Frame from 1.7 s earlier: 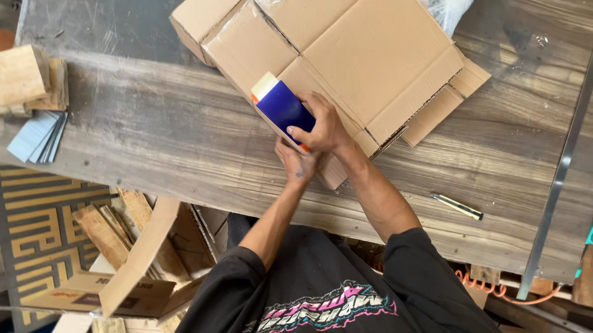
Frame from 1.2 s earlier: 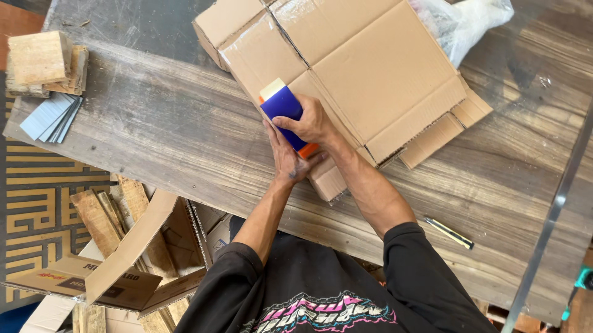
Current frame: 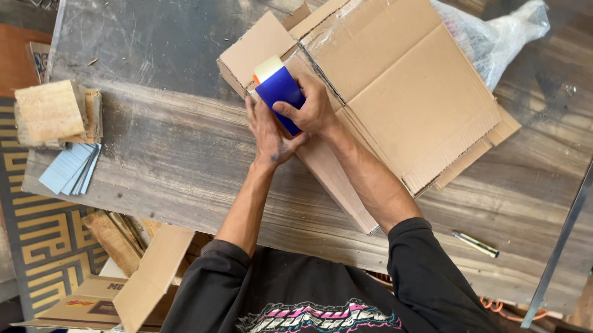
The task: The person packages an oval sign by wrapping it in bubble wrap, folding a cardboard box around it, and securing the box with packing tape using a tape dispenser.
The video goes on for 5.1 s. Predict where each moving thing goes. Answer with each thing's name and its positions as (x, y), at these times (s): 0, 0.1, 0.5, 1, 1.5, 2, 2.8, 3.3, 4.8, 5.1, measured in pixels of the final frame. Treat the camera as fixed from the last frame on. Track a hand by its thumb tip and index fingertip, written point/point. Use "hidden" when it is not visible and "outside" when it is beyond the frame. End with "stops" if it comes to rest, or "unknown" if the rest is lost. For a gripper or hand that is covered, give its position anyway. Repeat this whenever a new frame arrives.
blue and orange tape dispenser: (280, 93) (279, 96) (276, 102) (276, 102) (276, 102) (416, 160) (395, 159) (396, 158) (409, 191) (406, 212)
brown cardboard box: (375, 102) (373, 103) (378, 102) (380, 101) (404, 88) (404, 95) (406, 80) (378, 77) (315, 85) (315, 85)
bubble-wrapped sign: (486, 42) (486, 42) (486, 42) (496, 64) hidden hidden outside outside (199, 41) (199, 41)
left hand: (312, 132)/(266, 92) (313, 136)/(270, 90) (272, 131)/(242, 65) (254, 92)/(247, 89) (342, 165)/(329, 173) (393, 200)/(381, 197) (364, 176)/(390, 132) (369, 204)/(390, 165) (359, 165)/(384, 135) (355, 164)/(383, 134)
right hand: (273, 104)/(286, 88) (294, 91)/(299, 80) (315, 176)/(348, 146) (333, 181)/(347, 144) (426, 165)/(439, 136) (448, 187)/(479, 172) (441, 157)/(454, 151) (433, 154)/(447, 132) (424, 201)/(415, 180) (418, 221)/(410, 200)

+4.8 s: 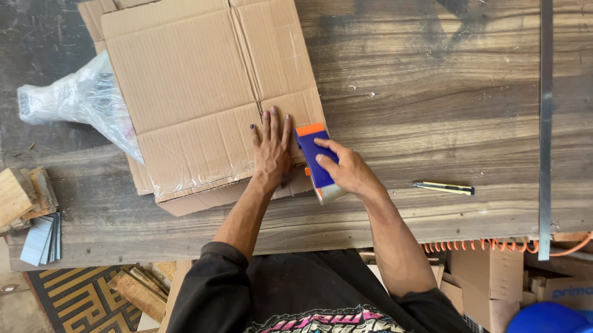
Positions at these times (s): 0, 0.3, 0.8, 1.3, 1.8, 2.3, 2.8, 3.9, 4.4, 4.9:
blue and orange tape dispenser: (319, 161) (323, 181) (327, 201) (325, 194) (325, 201) (382, 191) (382, 162) stops
left hand: (280, 153)/(289, 117) (277, 153)/(288, 116) (290, 166)/(287, 116) (295, 155)/(316, 130) (300, 158)/(316, 130) (306, 160)/(315, 129) (308, 153)/(314, 128) (313, 203)/(317, 159) (311, 181)/(310, 152) (292, 166)/(305, 140)
right hand: (315, 166)/(309, 148) (326, 186)/(317, 169) (329, 210)/(324, 190) (319, 206)/(320, 183) (312, 219)/(317, 195) (374, 212)/(384, 182) (346, 193)/(363, 162) (310, 191)/(314, 184) (328, 180)/(331, 156) (322, 168)/(334, 144)

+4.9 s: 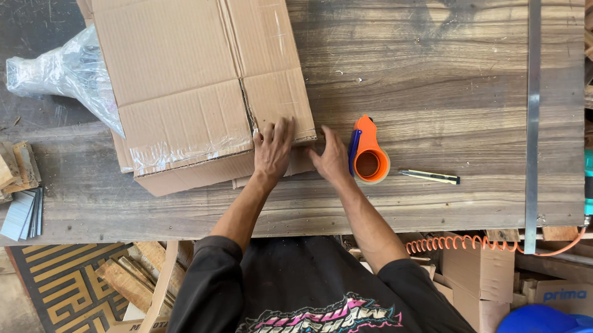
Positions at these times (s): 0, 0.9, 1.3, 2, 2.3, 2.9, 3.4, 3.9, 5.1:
left hand: (280, 148)/(293, 121) (284, 144)/(295, 116) (259, 166)/(252, 114) (252, 156)/(263, 120) (257, 149)/(268, 118) (262, 149)/(268, 116) (253, 147)/(265, 113) (184, 168)/(187, 167) (210, 151)/(185, 155)
right hand: (310, 151)/(322, 127) (312, 161)/(303, 137) (314, 164)/(306, 140) (313, 165)/(306, 143) (310, 157)/(304, 143) (304, 138)/(303, 127) (287, 142)/(274, 112) (298, 154)/(275, 114) (293, 157)/(274, 116)

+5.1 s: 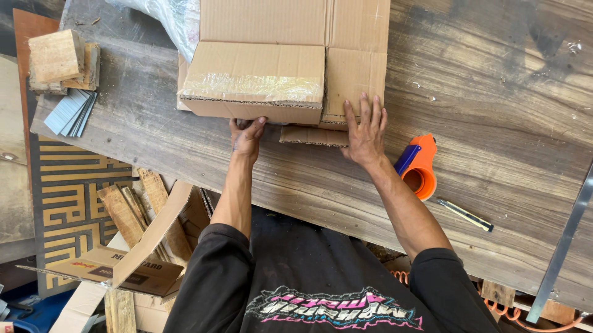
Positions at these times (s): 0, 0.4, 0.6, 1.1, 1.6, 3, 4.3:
brown cardboard box: (289, 44) (291, 33) (288, 20) outside (294, 10) (296, 21) (304, 25)
left hand: (270, 113)/(240, 109) (238, 103)/(246, 110) (216, 96)/(240, 99) (242, 76)/(259, 75) (254, 87)/(265, 88) (262, 93)/(258, 114) (259, 112)/(256, 114)
right hand: (344, 147)/(346, 101) (351, 127)/(358, 82) (355, 110)/(365, 66) (362, 77)/(425, 31) (353, 74)/(336, 81) (355, 98)/(344, 99) (380, 114)/(379, 108)

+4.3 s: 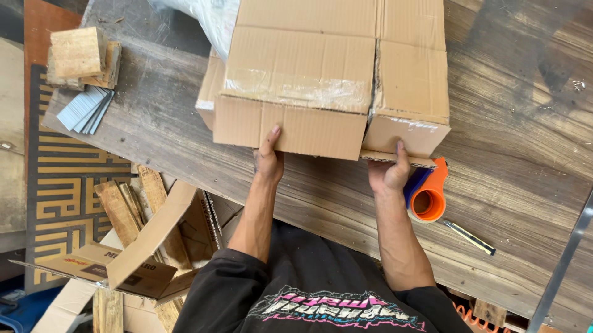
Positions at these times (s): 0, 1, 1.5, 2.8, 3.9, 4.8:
brown cardboard box: (334, 48) (314, 56) (316, 56) (321, 47) (328, 44) (328, 57)
left hand: (282, 127)/(277, 128) (255, 117)/(263, 129) (274, 120)/(290, 83) (294, 136)/(312, 121) (317, 135)/(348, 114) (331, 136)/(344, 114)
right hand: (401, 140)/(399, 132) (332, 175)/(350, 149) (347, 168)/(351, 146) (348, 153)/(358, 135) (348, 139)/(353, 117) (371, 146)/(376, 127)

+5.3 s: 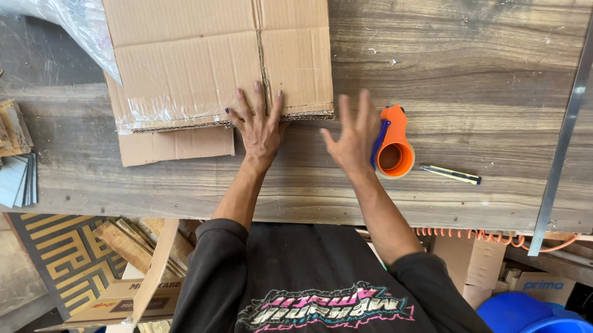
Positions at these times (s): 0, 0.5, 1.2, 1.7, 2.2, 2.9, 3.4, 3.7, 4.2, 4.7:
blue and orange tape dispenser: (393, 143) (388, 144) (366, 182) (361, 194) (391, 175) (368, 189) (371, 196) (368, 192) (367, 185) (366, 180)
brown cardboard box: (221, 44) (218, 46) (218, 61) stops
left hand: (285, 122)/(280, 93) (290, 131)/(276, 95) (317, 158)/(321, 152) (330, 182)/(332, 177) (292, 172)/(291, 169) (315, 146)/(306, 144) (317, 139)/(308, 136) (321, 144)/(324, 136) (316, 140)/(322, 141) (296, 124)/(308, 127)
right hand: (324, 129)/(339, 97) (373, 176)/(383, 164) (373, 192)/(381, 188) (364, 204)/(381, 195) (395, 190)/(414, 178) (360, 214)/(369, 216) (366, 222)/(371, 227) (361, 216)/(366, 220) (360, 209)/(365, 210) (359, 208)/(364, 210)

